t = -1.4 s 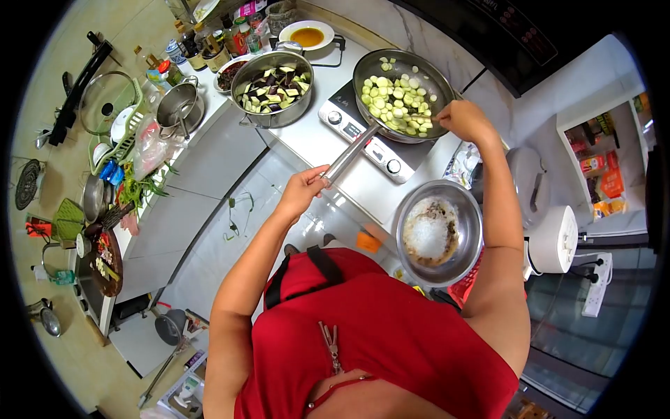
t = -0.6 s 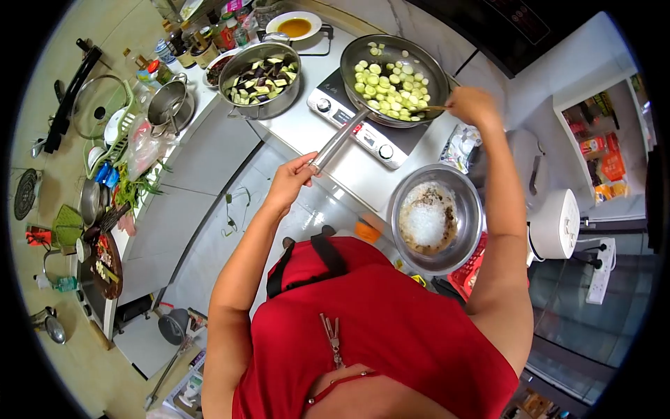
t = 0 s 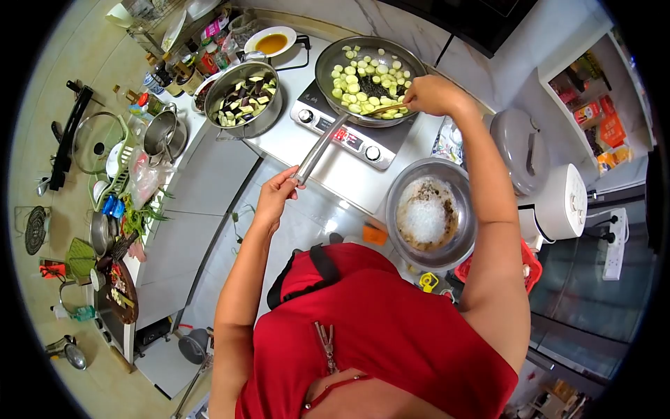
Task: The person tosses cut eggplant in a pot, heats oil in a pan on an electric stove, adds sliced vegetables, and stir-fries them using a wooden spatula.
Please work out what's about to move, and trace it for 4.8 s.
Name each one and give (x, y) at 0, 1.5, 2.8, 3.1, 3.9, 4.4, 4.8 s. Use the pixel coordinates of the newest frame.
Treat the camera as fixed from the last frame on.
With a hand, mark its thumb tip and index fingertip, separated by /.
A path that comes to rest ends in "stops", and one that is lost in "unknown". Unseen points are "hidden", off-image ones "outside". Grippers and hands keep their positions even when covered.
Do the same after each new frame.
wooden spatula: (385, 108) (368, 94) (405, 90) (394, 84) (394, 82) (373, 84) (386, 86)
right hand: (411, 102)/(410, 101) (405, 98)/(394, 94) (429, 93)/(429, 93) (412, 86)/(412, 86) (402, 91)/(401, 94) (393, 95)/(392, 95) (409, 93)/(408, 94)

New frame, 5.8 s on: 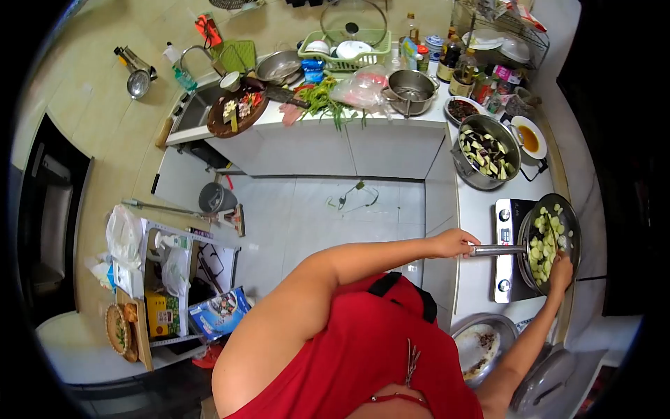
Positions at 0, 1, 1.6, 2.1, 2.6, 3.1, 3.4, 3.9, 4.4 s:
left hand: (472, 250)/(478, 246) (228, 161)/(231, 161) (200, 119)/(199, 117) (219, 57)/(217, 54) (215, 60)/(213, 59) (206, 121)/(206, 124) (209, 126)/(216, 133) (211, 129)/(222, 134) (211, 130)/(221, 135)
right hand: (558, 256)/(560, 253) (277, 109)/(278, 98) (244, 67)/(250, 67) (244, 63)/(244, 64) (240, 60)/(246, 59) (248, 103)/(252, 99) (252, 113)/(264, 107) (241, 97)/(248, 89) (232, 81)/(237, 79)

